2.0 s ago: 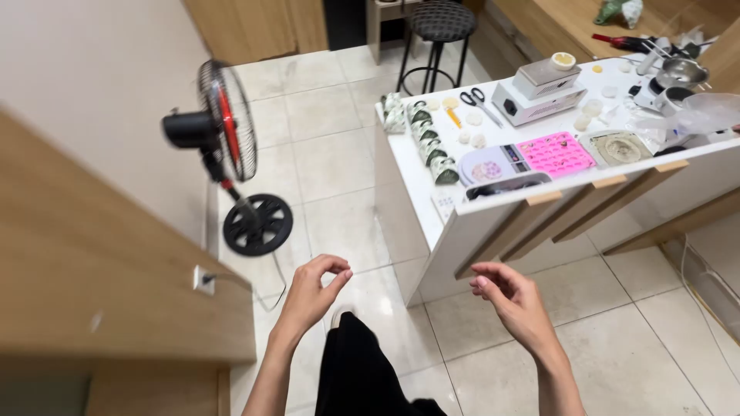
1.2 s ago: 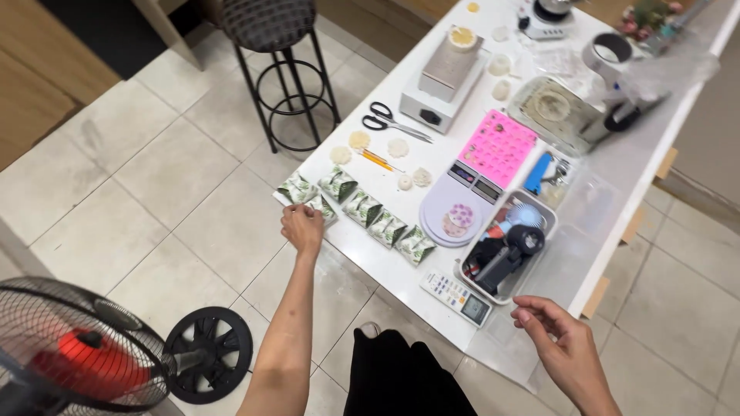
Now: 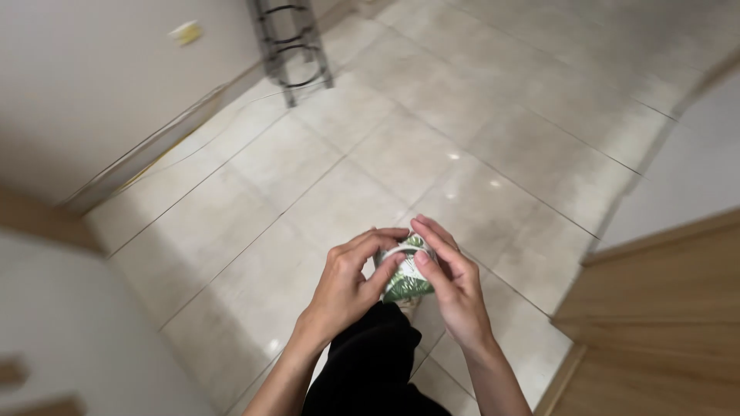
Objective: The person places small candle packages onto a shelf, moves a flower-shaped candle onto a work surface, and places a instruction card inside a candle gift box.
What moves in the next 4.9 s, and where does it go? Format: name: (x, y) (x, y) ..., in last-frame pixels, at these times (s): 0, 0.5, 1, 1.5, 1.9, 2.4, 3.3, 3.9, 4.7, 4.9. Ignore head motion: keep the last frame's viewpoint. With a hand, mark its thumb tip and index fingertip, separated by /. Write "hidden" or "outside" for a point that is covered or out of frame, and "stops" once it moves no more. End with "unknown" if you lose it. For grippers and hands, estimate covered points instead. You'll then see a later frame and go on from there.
green and white leaf-print gift box: (405, 272) outside outside outside outside outside outside outside hidden hidden
left hand: (403, 256)/(402, 249) (644, 36)/(642, 47) outside outside outside outside outside outside outside (698, 168)/(693, 175)
right hand: (420, 257)/(415, 227) (647, 68)/(646, 57) outside outside outside outside outside outside (622, 60)/(611, 72) (551, 118)/(545, 129)

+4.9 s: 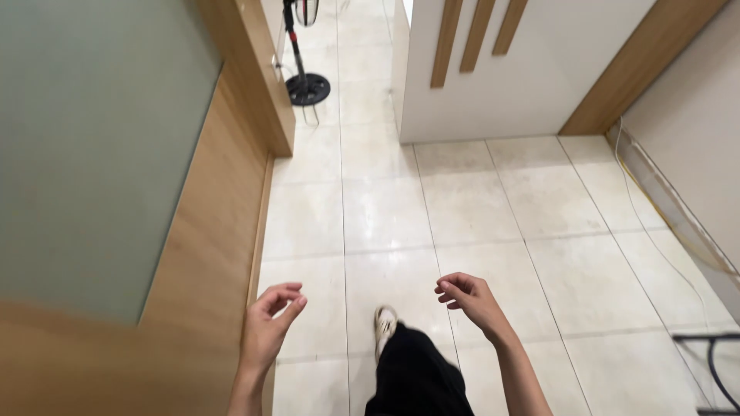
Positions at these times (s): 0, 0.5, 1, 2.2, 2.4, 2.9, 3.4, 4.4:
green and white leaf-print gift box: hidden outside outside outside outside outside outside (260, 191)
left hand: (303, 299)/(301, 297) (269, 132)/(272, 137) outside outside outside outside (377, 7)/(398, 13) (395, 203)/(395, 205)
right hand: (442, 279)/(436, 281) (378, 89)/(376, 97) (391, 1)/(391, 8) (431, 13)/(443, 12) outside outside outside (238, 209)/(239, 212)

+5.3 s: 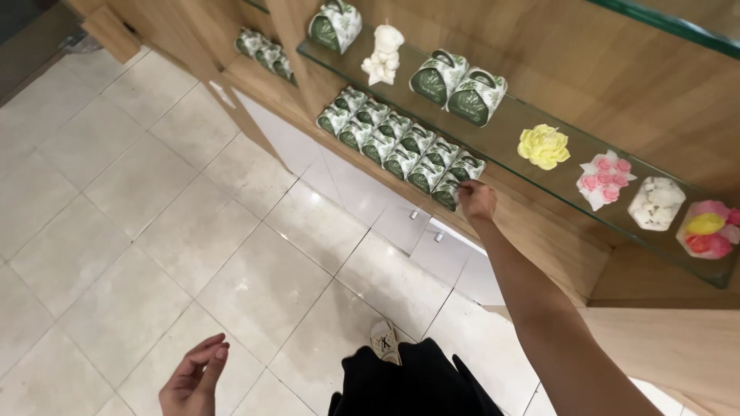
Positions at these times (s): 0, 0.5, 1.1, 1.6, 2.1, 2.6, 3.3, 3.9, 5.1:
green and white leaf-print gift box: (450, 192) outside stops
left hand: (223, 351)/(223, 349) (323, 257)/(324, 254) (428, 187)/(434, 190) (418, 234)/(421, 244) outside outside outside outside outside
right hand: (462, 189)/(462, 186) (499, 283)/(493, 283) (421, 411)/(424, 403) (192, 369)/(205, 376) outside outside outside outside outside

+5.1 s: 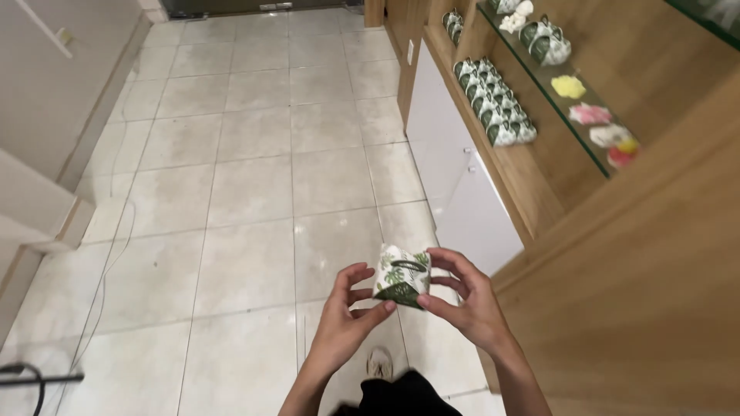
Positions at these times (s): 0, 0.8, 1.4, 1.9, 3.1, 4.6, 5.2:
green and white leaf-print gift box: (402, 277) (357, 9) (421, 8) (440, 29) hidden hidden hidden
left hand: (393, 309)/(370, 267) (350, 21)/(350, 23) (420, 19)/(419, 23) (437, 42)/(428, 42) (435, 94)/(452, 110) unknown
right hand: (419, 300)/(426, 254) (410, 37)/(417, 30) (451, 8)/(458, 9) (422, 28)/(430, 33) (415, 48)/(437, 71) unknown

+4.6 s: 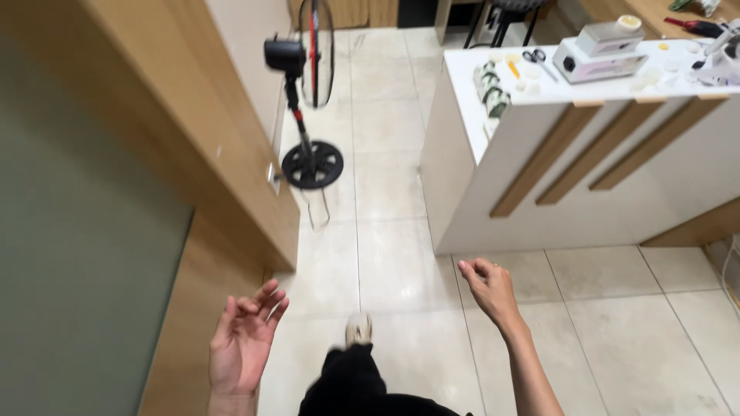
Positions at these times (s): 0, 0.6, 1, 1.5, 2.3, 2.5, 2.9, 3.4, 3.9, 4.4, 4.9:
green and white leaf-print gift box: (486, 75) (486, 75) (486, 75) (486, 73) (541, 99) (566, 250) outside hidden hidden hidden hidden
left hand: (226, 299)/(248, 314) (393, 49)/(398, 56) (469, 51)/(469, 52) (488, 71)/(487, 71) (553, 98)/(563, 104) (591, 236)/(601, 247) outside unknown
right hand: (459, 263)/(464, 272) (467, 109)/(470, 116) (492, 73)/(495, 80) (489, 80)/(490, 88) (513, 146)/(558, 157) (533, 263)/(607, 306) outside unknown

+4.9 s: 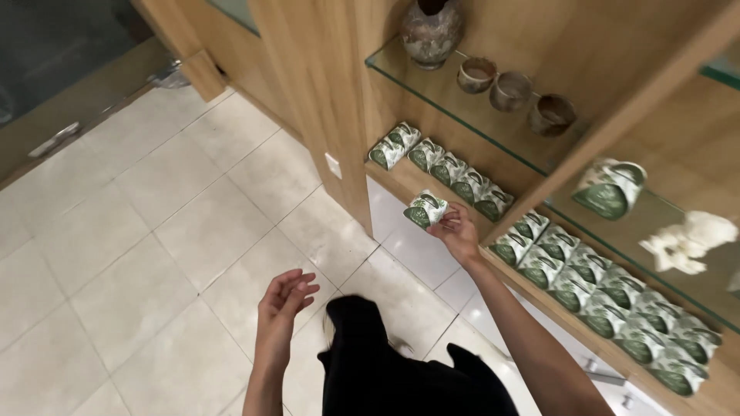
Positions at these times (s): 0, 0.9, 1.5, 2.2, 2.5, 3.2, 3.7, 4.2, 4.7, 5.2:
green and white leaf-print gift box: (427, 209) (409, 174) hidden hidden hidden hidden hidden hidden hidden hidden
left hand: (302, 281)/(303, 268) (304, 150)/(310, 151) (573, 389)/(579, 387) outside unknown
right hand: (429, 226)/(447, 199) (415, 210)/(438, 200) outside outside outside unknown

